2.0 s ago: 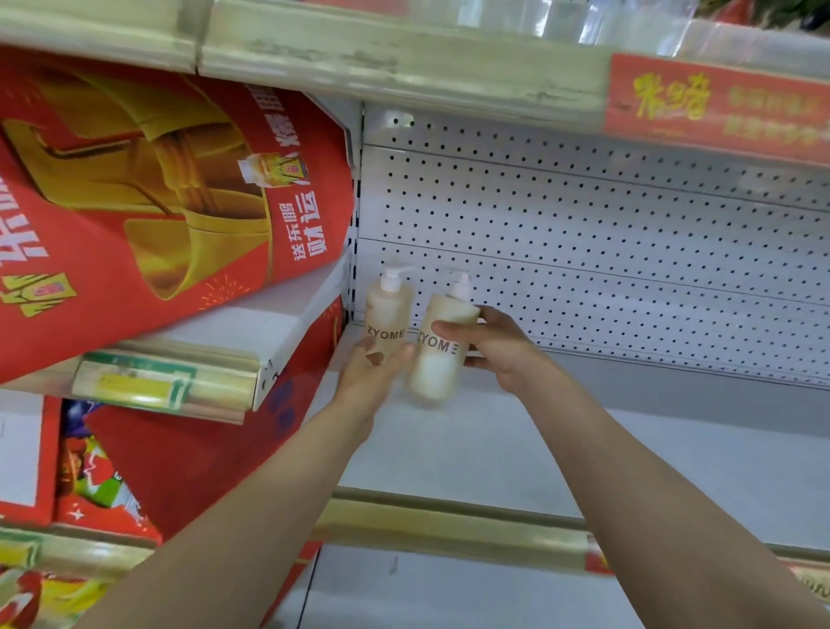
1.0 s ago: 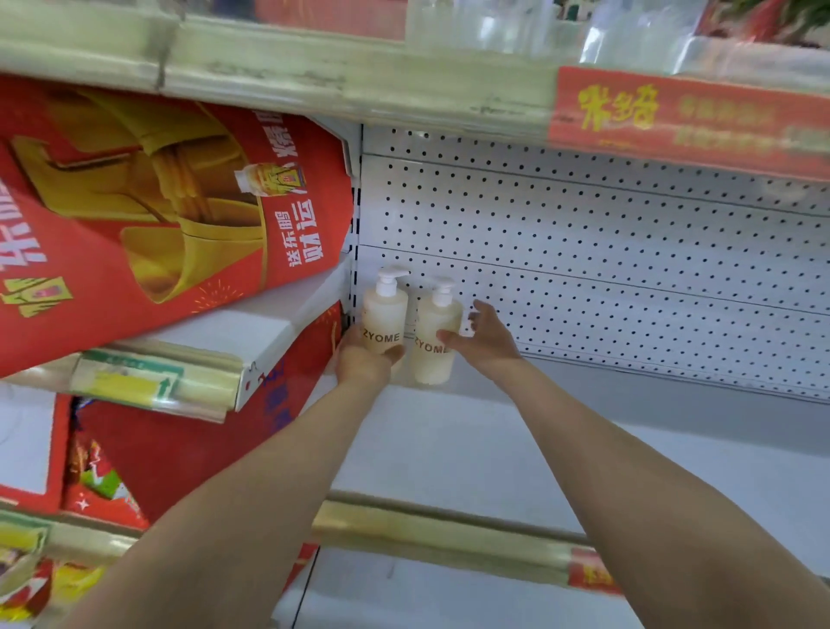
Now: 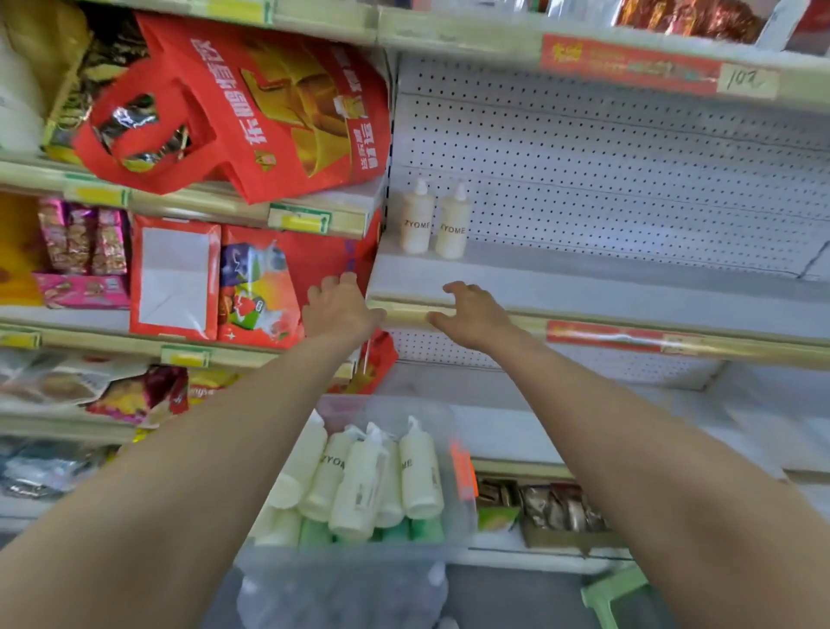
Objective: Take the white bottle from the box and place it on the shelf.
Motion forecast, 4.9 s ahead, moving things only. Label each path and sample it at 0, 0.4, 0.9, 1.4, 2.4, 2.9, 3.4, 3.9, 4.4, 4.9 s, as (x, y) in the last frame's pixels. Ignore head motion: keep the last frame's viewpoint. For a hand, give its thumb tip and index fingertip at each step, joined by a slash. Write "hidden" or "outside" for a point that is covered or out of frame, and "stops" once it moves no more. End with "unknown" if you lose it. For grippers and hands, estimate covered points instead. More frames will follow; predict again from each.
white ZYOME pump bottle: (420, 471) (420, 471) (419, 468) (427, 405) (478, 233) (448, 224) (427, 211) (436, 198) (436, 198) (421, 222)
white ZYOME pump bottle: (359, 485) (359, 485) (366, 471) (369, 435) (403, 273) (402, 269) (405, 268) (422, 270) (466, 255) (465, 238)
left hand: (385, 309)/(351, 281) (370, 440)/(347, 431) (389, 504)/(340, 454) (366, 430)/(377, 429) (414, 258)/(417, 267) (405, 258)/(411, 262) (409, 260)/(417, 268) (423, 264)/(431, 279) (456, 245)/(467, 254) (429, 241)/(395, 229)
right hand: (429, 313)/(447, 286) (405, 439)/(431, 427) (393, 472)/(415, 471) (413, 409)/(421, 406) (461, 245)/(473, 235) (428, 241)/(446, 226) (406, 240)/(429, 221) (434, 225)/(427, 244) (471, 243)/(464, 245) (461, 240)/(473, 219)

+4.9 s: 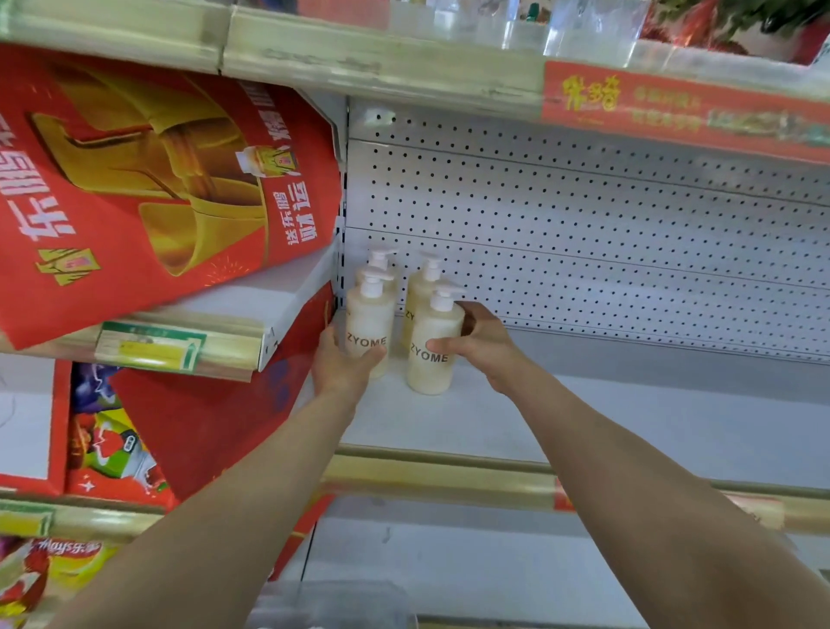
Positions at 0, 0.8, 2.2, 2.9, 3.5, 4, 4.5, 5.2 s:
white ZYOME pump bottle: (434, 344) (430, 325) stops
white ZYOME pump bottle: hidden hidden outside outside outside outside outside (575, 393)
white ZYOME pump bottle: hidden hidden outside outside outside (272, 619) (344, 490) (431, 380)
left hand: (384, 345)/(339, 323) (396, 347)/(364, 318) outside outside outside outside/(307, 601) (365, 506)/(356, 471) (452, 403)/(425, 378)
right hand: (428, 347)/(447, 311) (444, 335)/(481, 291) outside outside outside (384, 600)/(364, 579) (470, 474)/(458, 453) (502, 374)/(526, 347)

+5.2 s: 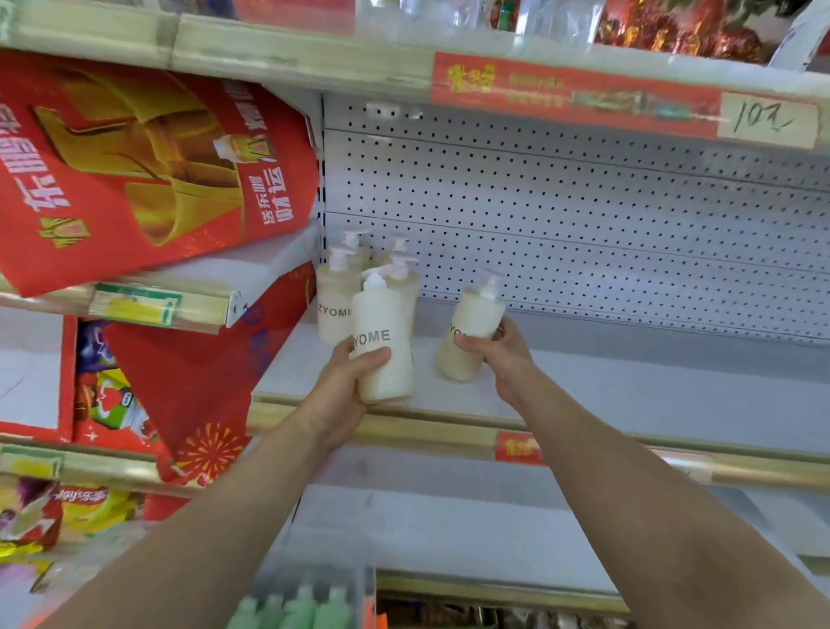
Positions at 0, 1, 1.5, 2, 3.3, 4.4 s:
white ZYOME pump bottle: (469, 331) (444, 291) (441, 273) stops
white ZYOME pump bottle: (381, 340) (384, 339) (388, 340) (424, 348) (446, 311) (446, 309)
left hand: (393, 355)/(380, 340) (400, 359)/(371, 327) (404, 360)/(377, 328) (439, 364)/(412, 329) (406, 309)/(380, 299) (177, 481)/(155, 457)
right hand: (453, 339)/(482, 318) (437, 304)/(448, 291) (448, 291)/(472, 285) (416, 340)/(417, 332) (439, 318)/(465, 289) (263, 486)/(309, 449)

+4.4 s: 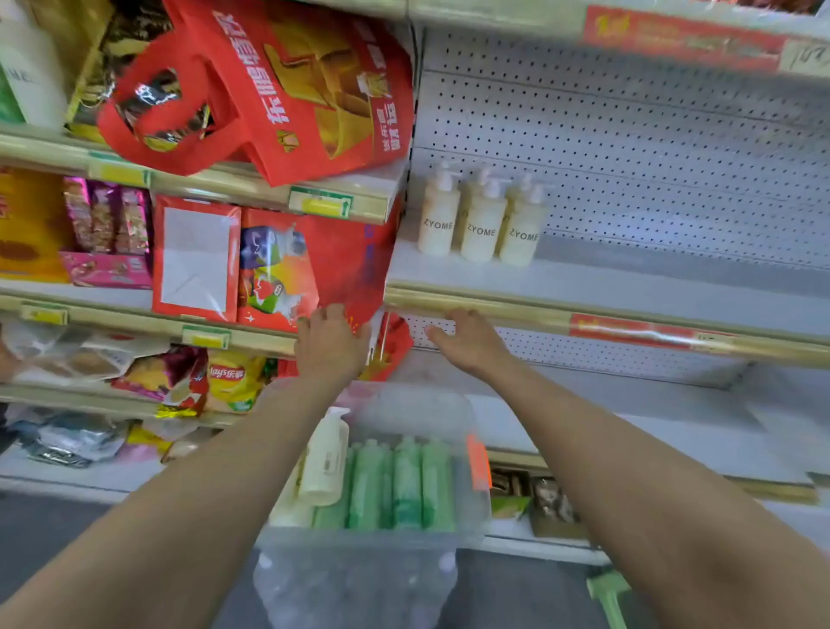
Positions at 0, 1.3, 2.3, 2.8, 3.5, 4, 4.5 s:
white ZYOME pump bottle: (324, 458) (343, 442) (411, 359) (485, 249) (445, 232) stops
white ZYOME pump bottle: (290, 486) (288, 444) (347, 390) (411, 296) (416, 272) (423, 280) (476, 289)
left hand: (366, 323)/(340, 313) (306, 456)/(274, 439) (366, 398)/(364, 395) (423, 319)/(414, 308) (431, 293)/(420, 279) (440, 302)/(429, 284) (492, 299)/(489, 292)
right hand: (428, 326)/(445, 312) (342, 451)/(348, 452) (402, 369)/(394, 365) (470, 263)/(480, 242) (430, 250)/(450, 229) (438, 238)/(455, 241) (477, 272)/(468, 280)

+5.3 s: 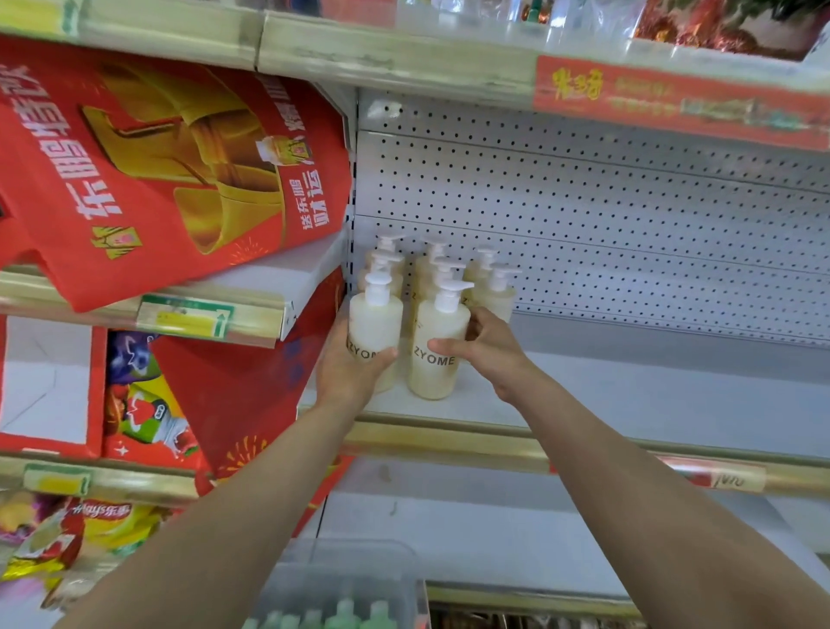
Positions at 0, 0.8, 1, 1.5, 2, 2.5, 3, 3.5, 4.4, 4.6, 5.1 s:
white ZYOME pump bottle: outside outside outside outside outside outside outside outside outside outside (252, 553)
green bottle: outside outside outside outside outside outside outside outside outside outside (373, 595)
left hand: (397, 348)/(359, 309) (387, 357)/(344, 336) (349, 374)/(300, 346) (181, 403)/(154, 385) (104, 601)/(97, 585) outside outside outside outside (196, 622)/(217, 593) (267, 527)/(298, 508)
right hand: (430, 346)/(447, 314) (429, 339)/(460, 317) (430, 335)/(468, 307) (262, 412)/(309, 351) (215, 566)/(246, 545) outside outside outside outside (295, 607)/(299, 611) (375, 555)/(378, 540)

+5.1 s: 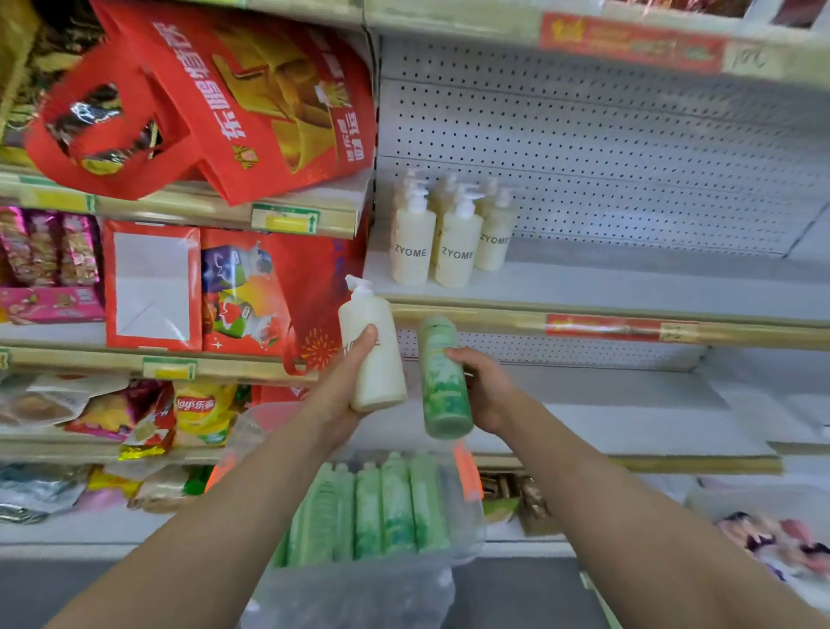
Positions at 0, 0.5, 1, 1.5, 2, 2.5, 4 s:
white ZYOME pump bottle: (371, 348) (465, 286) (529, 252) (524, 254) (526, 255) (516, 251) (532, 234)
green bottle: (444, 377) (536, 287) (610, 234) (607, 223) (608, 231) (609, 227) (585, 214)
left hand: (379, 331)/(384, 340) (481, 297)/(456, 285) (549, 267)/(510, 253) (539, 272)/(508, 254) (538, 274)/(515, 252) (521, 269)/(506, 247) (544, 215)/(522, 183)
right hand: (442, 357)/(436, 364) (536, 274)/(523, 275) (607, 224)/(587, 228) (601, 221)/(587, 221) (603, 230)/(586, 227) (605, 225)/(590, 222) (580, 213)/(565, 206)

